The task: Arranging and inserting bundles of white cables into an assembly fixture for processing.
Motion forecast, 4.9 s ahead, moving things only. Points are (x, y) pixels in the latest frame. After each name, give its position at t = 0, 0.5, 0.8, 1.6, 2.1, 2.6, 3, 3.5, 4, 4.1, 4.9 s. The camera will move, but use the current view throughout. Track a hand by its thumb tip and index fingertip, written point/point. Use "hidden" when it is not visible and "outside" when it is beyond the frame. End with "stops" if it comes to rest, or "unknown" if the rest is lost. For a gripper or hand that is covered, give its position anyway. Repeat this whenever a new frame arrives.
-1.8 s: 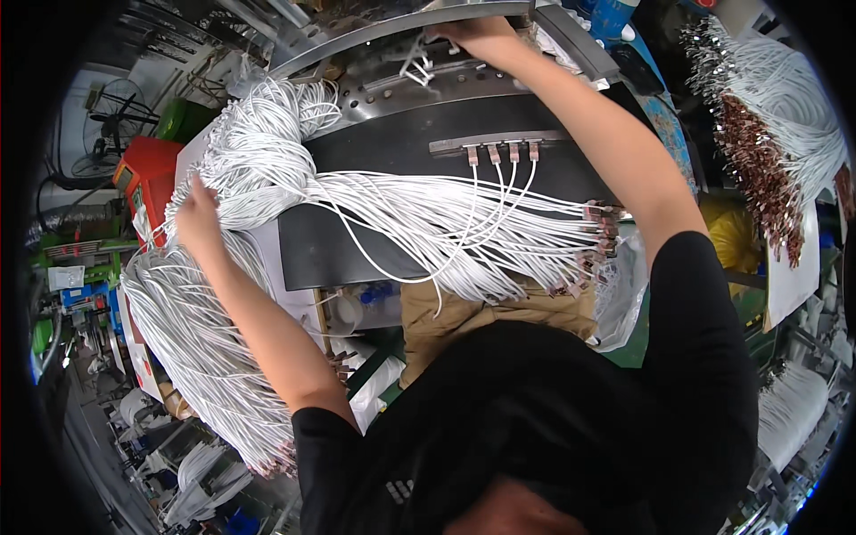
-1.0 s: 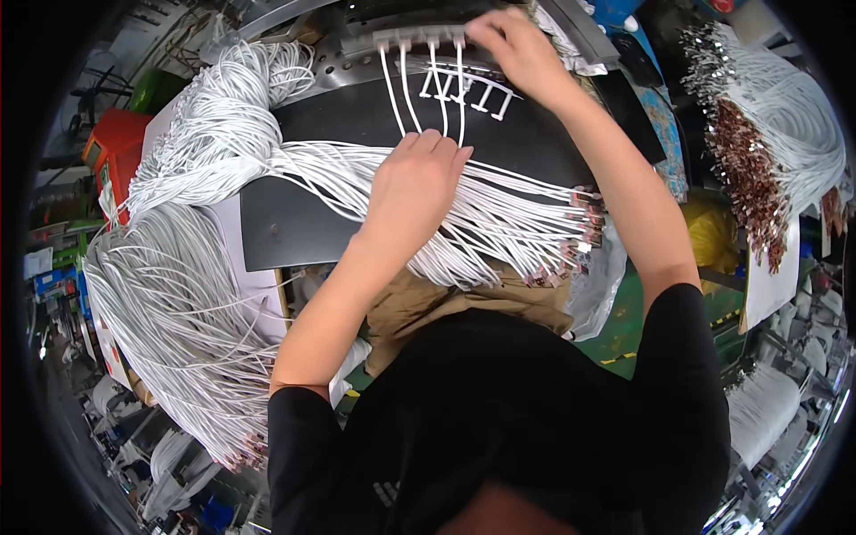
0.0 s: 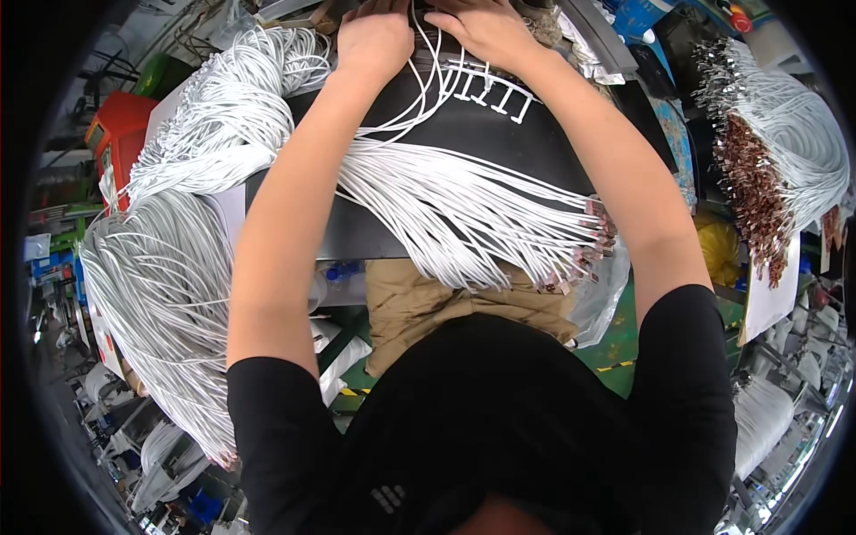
white plastic molding runner: (487, 91) (487, 91) (487, 91) (487, 91) (487, 91) (487, 91) (479, 84) (585, 272) hidden hidden hidden
bunch of four white USB cables: hidden hidden hidden hidden hidden hidden hidden hidden (490, 130) (443, 114) (466, 192)
left hand: (406, 26)/outside (404, 13)/outside (380, 104)/(375, 105) (359, 280)/(371, 285) (367, 266)/(385, 268) (366, 275)/(383, 288) (488, 164)/(481, 129) (360, 134)/(348, 123) (497, 142)/(491, 132) (363, 129)/(356, 142) (440, 168)/(438, 191)
right hand: (430, 18)/outside (450, 17)/(455, 13) (594, 96)/(582, 86) (581, 346)/(581, 330) (595, 293)/(600, 279) (592, 268)/(586, 257) (515, 114)/(506, 100) (589, 280)/(588, 286) (514, 170)/(523, 108) (530, 132)/(533, 109) (525, 158)/(527, 148)

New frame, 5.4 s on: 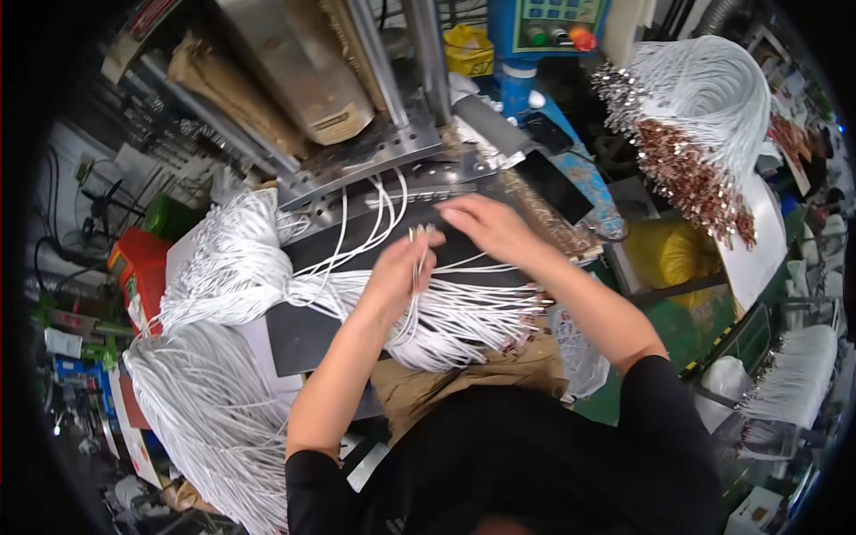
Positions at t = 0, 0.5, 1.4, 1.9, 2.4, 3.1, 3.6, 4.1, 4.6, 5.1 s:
metal connector fixture bar: (421, 194) (411, 196) (441, 201) (440, 210) (447, 202) (441, 208) (449, 212) (446, 229) stops
bunch of four white USB cables: (374, 214) (374, 214) (374, 214) (374, 214) (374, 214) (374, 214) (374, 214) (374, 214) (363, 181) (223, 271)
bunch of four white USB cables: (417, 267) (420, 257) (435, 263) (429, 270) (429, 261) (441, 263) (445, 265) (455, 275) stops
left hand: (424, 240)/(438, 238) (424, 219)/(432, 221) (437, 236)/(444, 241) (442, 236)/(446, 242) (423, 216)/(432, 222) (443, 223)/(453, 239) (428, 223)/(433, 238) (385, 203)/(374, 209) (381, 194)/(394, 201) (252, 272)/(258, 285)
right hand: (442, 235)/(435, 230) (445, 204)/(437, 188) (457, 209)/(453, 205) (454, 221)/(449, 214) (452, 219)/(455, 211) (458, 227)/(458, 215) (471, 227)/(471, 215) (458, 179)/(460, 165) (390, 111)/(393, 109) (392, 141)/(394, 131)

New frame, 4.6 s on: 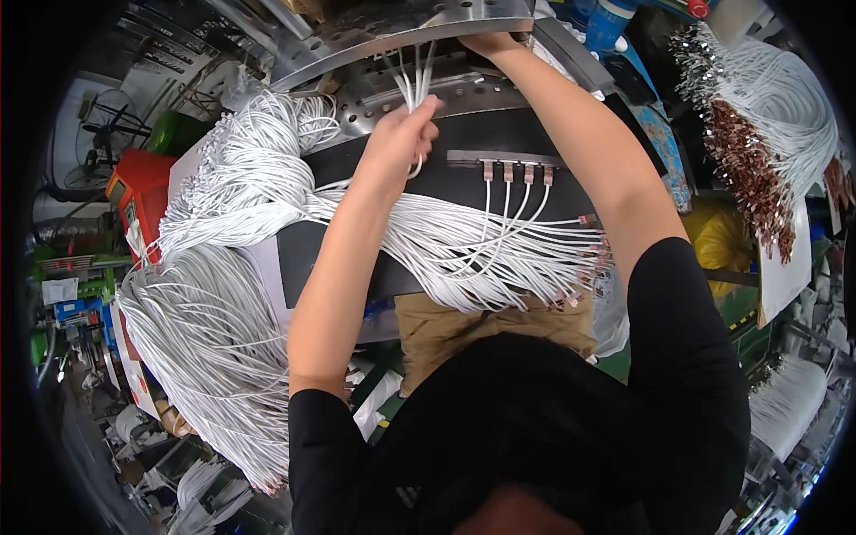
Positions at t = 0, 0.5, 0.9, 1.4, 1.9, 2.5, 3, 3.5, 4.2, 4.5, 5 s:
metal connector fixture bar: hidden (418, 53) (520, 119) stops
white plastic molding runner: hidden (417, 70) (497, 135) stops
bunch of four white USB cables: (416, 87) (231, 189) hidden hidden hidden hidden hidden hidden hidden hidden hidden
bunch of four white USB cables: (515, 211) (515, 211) (514, 193) (426, 85) (428, 115) (435, 107) (425, 101) (434, 116) stops
left hand: (437, 104)/(449, 115) (265, 187)/(271, 202) (526, 237)/(523, 225) (467, 124)/(448, 133) (411, 72)/(402, 62) (405, 69)/(398, 43) (416, 168)/(408, 143) (384, 307)/(403, 304) (385, 287)/(406, 290) (383, 290)/(405, 292) (435, 271)/(428, 252)
right hand: (444, 20)/(447, 18) (450, 49)/(451, 39) (556, 153)/(551, 139) (467, 15)/(466, 10) (424, 41)/(426, 24) (449, 61)/(448, 55) (429, 71)/(433, 62) (634, 247)/(631, 249) (552, 272)/(554, 256) (586, 282)/(589, 265) (640, 211)/(630, 233)

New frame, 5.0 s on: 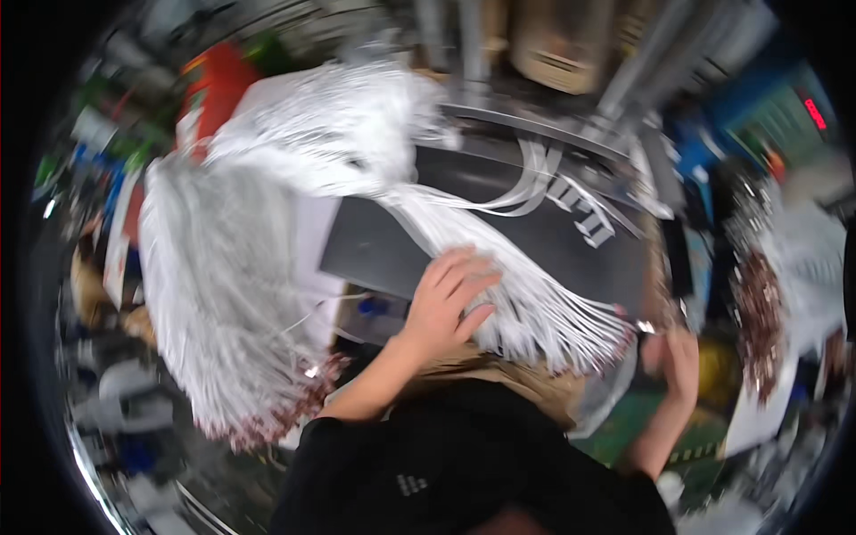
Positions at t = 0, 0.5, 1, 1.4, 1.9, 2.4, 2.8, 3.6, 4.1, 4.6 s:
metal connector fixture bar: (602, 203) (602, 203) (602, 203) (602, 203) (602, 203) (602, 203) (602, 203) (585, 204) (591, 202) (582, 207)
white plastic molding runner: (583, 210) (691, 345) hidden hidden hidden hidden hidden hidden hidden hidden
bunch of four white USB cables: hidden hidden (594, 237) (613, 219) (571, 247) (606, 259) (587, 279) (567, 262) stops
left hand: (483, 302)/(484, 283) (454, 222)/(450, 200) (487, 215)/(473, 208) (508, 206)/(503, 202) (488, 201)/(484, 199) (539, 243)/(521, 250) (570, 271)/(568, 282) (577, 240)/(569, 241) (577, 228)/(574, 230) (580, 236)/(577, 248)
right hand: (659, 322)/(642, 337) (696, 339)/(681, 339) (641, 358)/(640, 352) (596, 251)/(613, 206) (592, 259)/(597, 238) (603, 258)/(609, 238) (576, 235)/(570, 221) (599, 213)/(584, 212) (596, 222)/(589, 209) (586, 226)/(582, 212)

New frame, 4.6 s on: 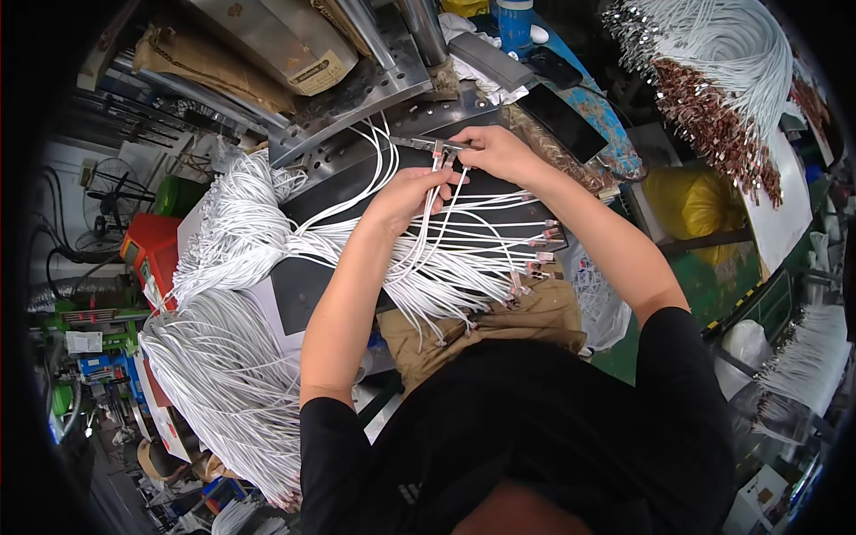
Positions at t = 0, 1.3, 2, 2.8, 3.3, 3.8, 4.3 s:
metal connector fixture bar: (439, 146) (452, 143) (438, 170) (438, 170) (438, 170) (372, 132) hidden
white plastic molding runner: hidden hidden hidden (368, 101) (405, 151) stops
bunch of four white USB cables: (383, 154) (383, 154) (362, 144) (163, 232) hidden hidden hidden
bunch of four white USB cables: (440, 203) (437, 201) (446, 216) (446, 216) (446, 216) (391, 178) (381, 148)
left hand: (452, 170)/(461, 182) (415, 170)/(423, 179) (355, 126)/(367, 132) (168, 229)/(192, 226) (312, 198)/(309, 211) (426, 200)/(421, 202) (373, 116)/(374, 132)
right hand: (458, 158)/(451, 148) (466, 161)/(469, 148) (412, 94)/(417, 78) (384, 60)/(386, 53) (463, 140)/(457, 123) (419, 112)/(416, 104) (375, 75)/(377, 68)

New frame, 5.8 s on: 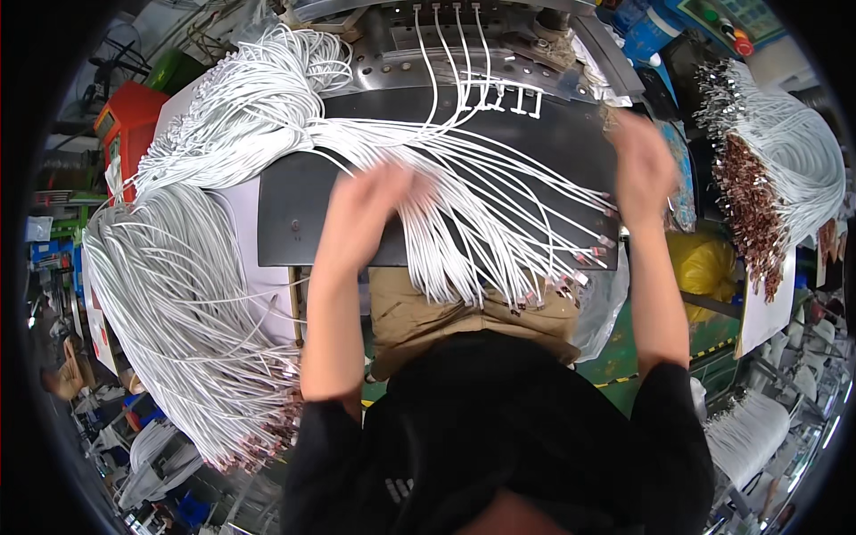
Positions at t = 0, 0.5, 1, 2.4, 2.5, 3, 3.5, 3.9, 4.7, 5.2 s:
metal connector fixture bar: (506, 83) (506, 83) (506, 83) (506, 83) (506, 83) (506, 83) (506, 83) (506, 83) (522, 94) (508, 100)
bunch of four white USB cables: hidden hidden hidden hidden (572, 177) (502, 127) (539, 142) (561, 188) (470, 156) (489, 165)
left hand: (394, 165)/(400, 170) (334, 267)/(348, 274) (351, 271)/(369, 279) (629, 218)/(616, 186) (559, 179)/(548, 144) (474, 122)/(457, 117) (517, 131)/(494, 139) (558, 213)/(558, 228) (500, 129)/(497, 136) (521, 137)/(519, 146)
right hand: (615, 130)/(608, 113) (560, 291)/(562, 278) (584, 288)/(597, 264) (644, 289)/(644, 291) (613, 291)/(611, 291) (540, 142)/(538, 120) (559, 147)/(552, 127) (578, 176)/(572, 151) (532, 119)/(525, 104) (531, 122)/(526, 109)

